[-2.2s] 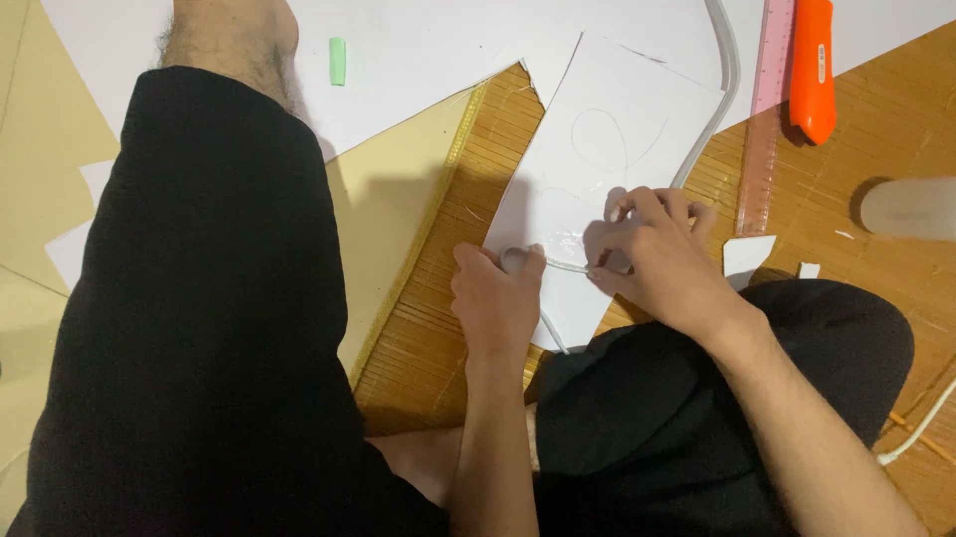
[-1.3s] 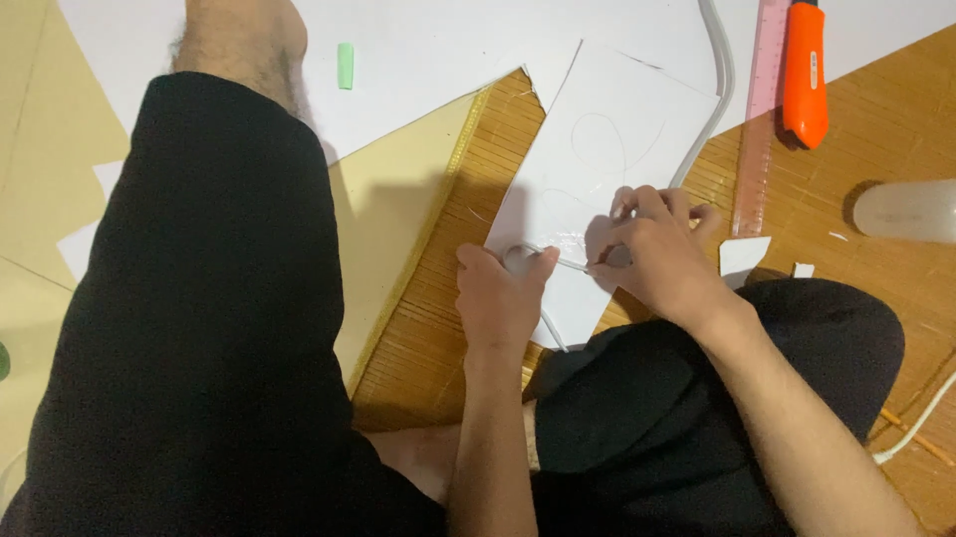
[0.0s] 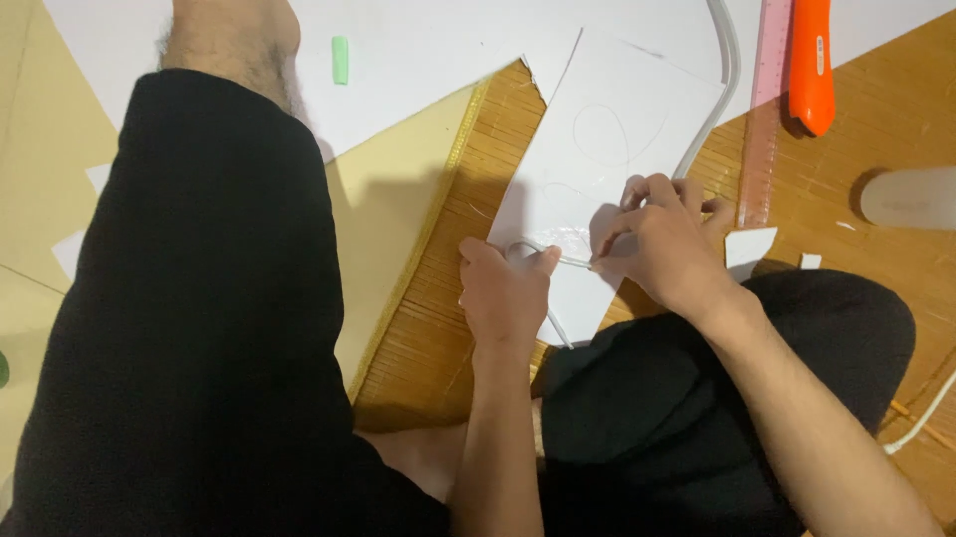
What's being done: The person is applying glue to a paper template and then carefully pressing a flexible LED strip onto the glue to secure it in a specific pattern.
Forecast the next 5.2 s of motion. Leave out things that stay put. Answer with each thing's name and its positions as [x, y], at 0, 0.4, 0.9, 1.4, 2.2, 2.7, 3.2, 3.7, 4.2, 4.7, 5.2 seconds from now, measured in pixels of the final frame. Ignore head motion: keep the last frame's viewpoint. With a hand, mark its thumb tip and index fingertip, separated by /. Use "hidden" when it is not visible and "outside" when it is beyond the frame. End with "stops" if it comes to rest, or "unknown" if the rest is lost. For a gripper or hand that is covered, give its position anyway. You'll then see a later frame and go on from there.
white flexible LED strip: [683, 170] [688, 170] [685, 171] [689, 170] [688, 166] [690, 160] [691, 143] [662, 101] [641, 133] [650, 151] [650, 151]
translucent glue bottle: [911, 198] [911, 198] [911, 198] [911, 198] [911, 198] [911, 198] [911, 198] [911, 198] [911, 198] [911, 198] outside
left hand: [549, 248]/[493, 250] [535, 232]/[497, 252] [518, 234]/[496, 250] [524, 232]/[504, 247] [460, 247]/[475, 257] [482, 249]/[479, 249] [488, 250]/[481, 246] [499, 244]/[494, 237] [500, 232]/[495, 230] [498, 239]/[499, 240] [488, 241]/[493, 241]
right hand: [609, 267]/[604, 257] [611, 271]/[599, 262] [608, 270]/[600, 260] [611, 268]/[606, 258] [608, 272]/[604, 257] [601, 258]/[605, 247] [608, 223]/[609, 220] [596, 181]/[597, 177] [596, 183]/[595, 171] [829, 185]/[856, 174] [868, 244]/outside

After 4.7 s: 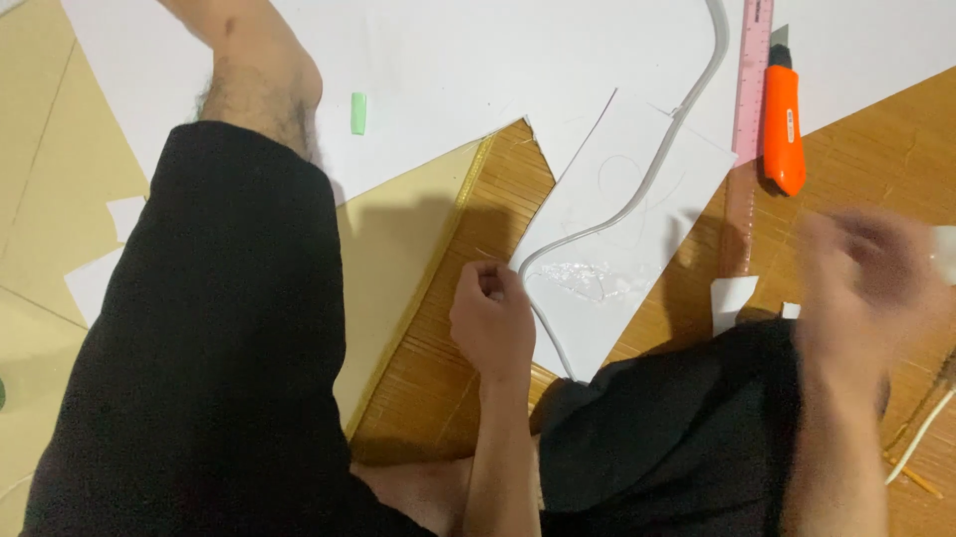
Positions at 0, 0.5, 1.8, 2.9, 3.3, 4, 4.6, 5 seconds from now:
white flexible LED strip: [638, 197] [638, 197] [664, 186] stops
translucent glue bottle: [943, 252] [930, 263] [637, 302] [605, 296] stops
left hand: [506, 272]/[506, 273] [496, 273]/[500, 274] [519, 278]/[508, 273] [526, 277]/[514, 269] [529, 277]/[514, 267] [527, 279]/[513, 268] stops
right hand: [812, 233]/[835, 224] [848, 286]/[940, 250] [607, 305]/[643, 256] [600, 307]/[639, 268] [601, 305]/[638, 264] [608, 310]/[639, 262] stops

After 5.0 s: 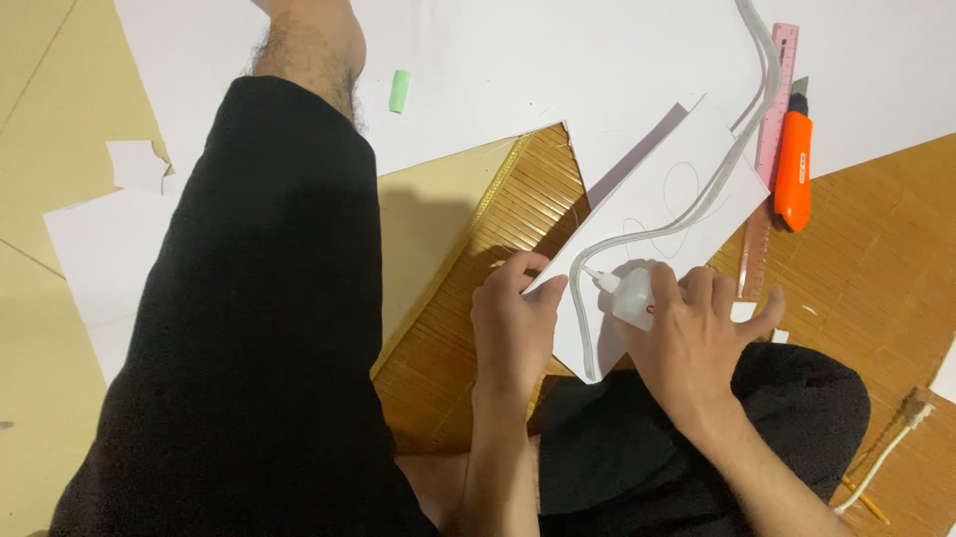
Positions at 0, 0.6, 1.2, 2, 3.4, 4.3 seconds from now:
translucent glue bottle: [636, 297] [636, 294] [635, 293] [889, 265] [908, 269] [908, 269]
left hand: [559, 279]/[546, 268] [555, 285]/[551, 274] [553, 285]/[549, 274] [539, 271]/[529, 268] [534, 271]/[539, 263] [540, 284]/[531, 256]
right hand: [630, 314]/[662, 274] [655, 311]/[666, 274] [653, 304]/[664, 269] [843, 272]/[886, 262] [900, 329]/[934, 333] [666, 253]/[671, 236]

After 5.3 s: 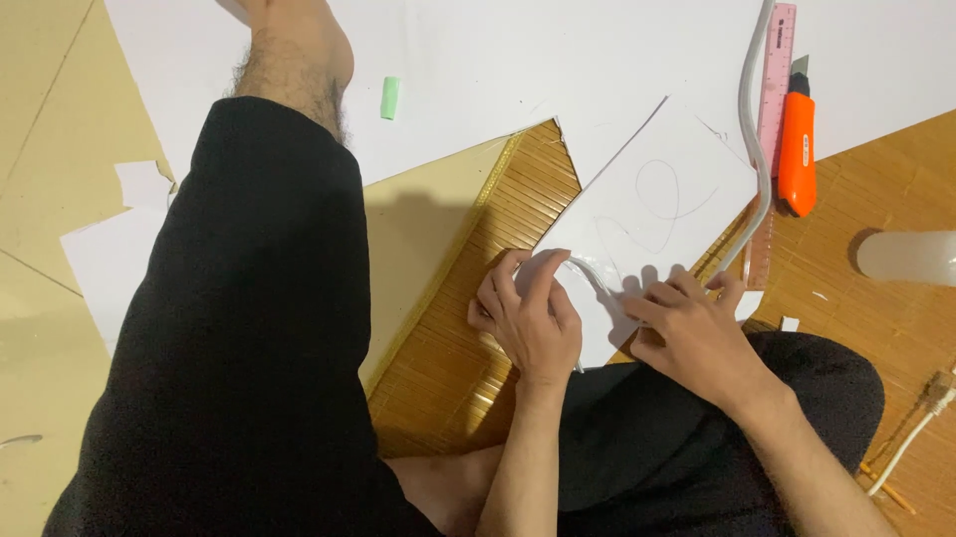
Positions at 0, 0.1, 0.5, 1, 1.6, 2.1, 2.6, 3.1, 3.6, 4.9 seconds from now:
left hand: [549, 275]/[569, 253] [549, 275]/[571, 255] [548, 275]/[572, 258] [574, 268]/[574, 258] [586, 262]/[580, 261] [585, 260]/[577, 261] [595, 263]/[579, 259] [592, 262]/[579, 258] [584, 265]/[578, 258] [592, 264]/[572, 257]
right hand: [640, 334]/[631, 318] [639, 332]/[629, 316] [641, 336]/[625, 318] [639, 340]/[625, 319] [636, 327]/[636, 309] [651, 312]/[654, 304] [649, 312]/[648, 308] [641, 312]/[643, 309] [640, 313]/[639, 309] [636, 311]/[636, 304]

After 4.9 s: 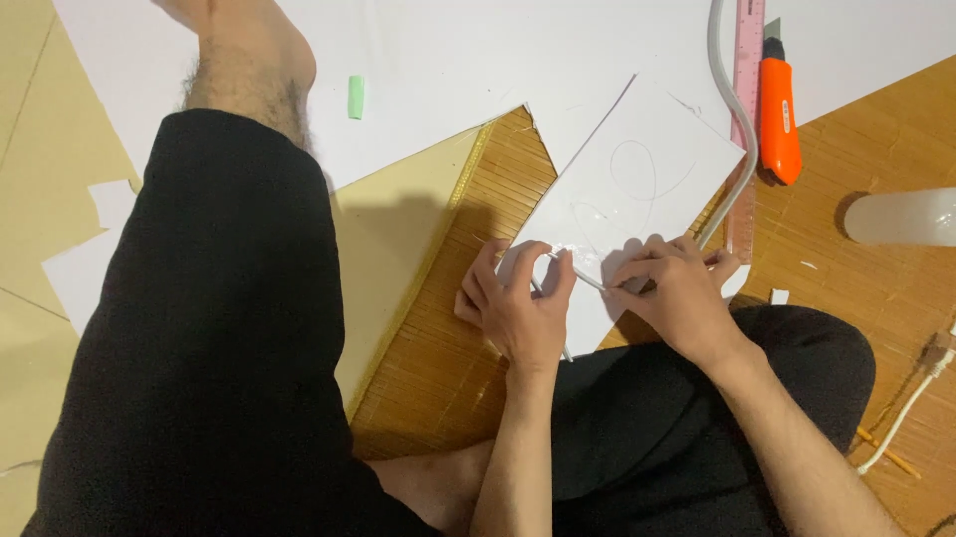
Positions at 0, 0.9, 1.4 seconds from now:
white flexible LED strip: [704, 239] [673, 276] [689, 264]
left hand: [568, 252]/[547, 246] [524, 255]/[522, 239] [494, 261]/[509, 248]
right hand: [617, 296]/[617, 289] [675, 239]/[671, 231] [830, 195]/[714, 183]

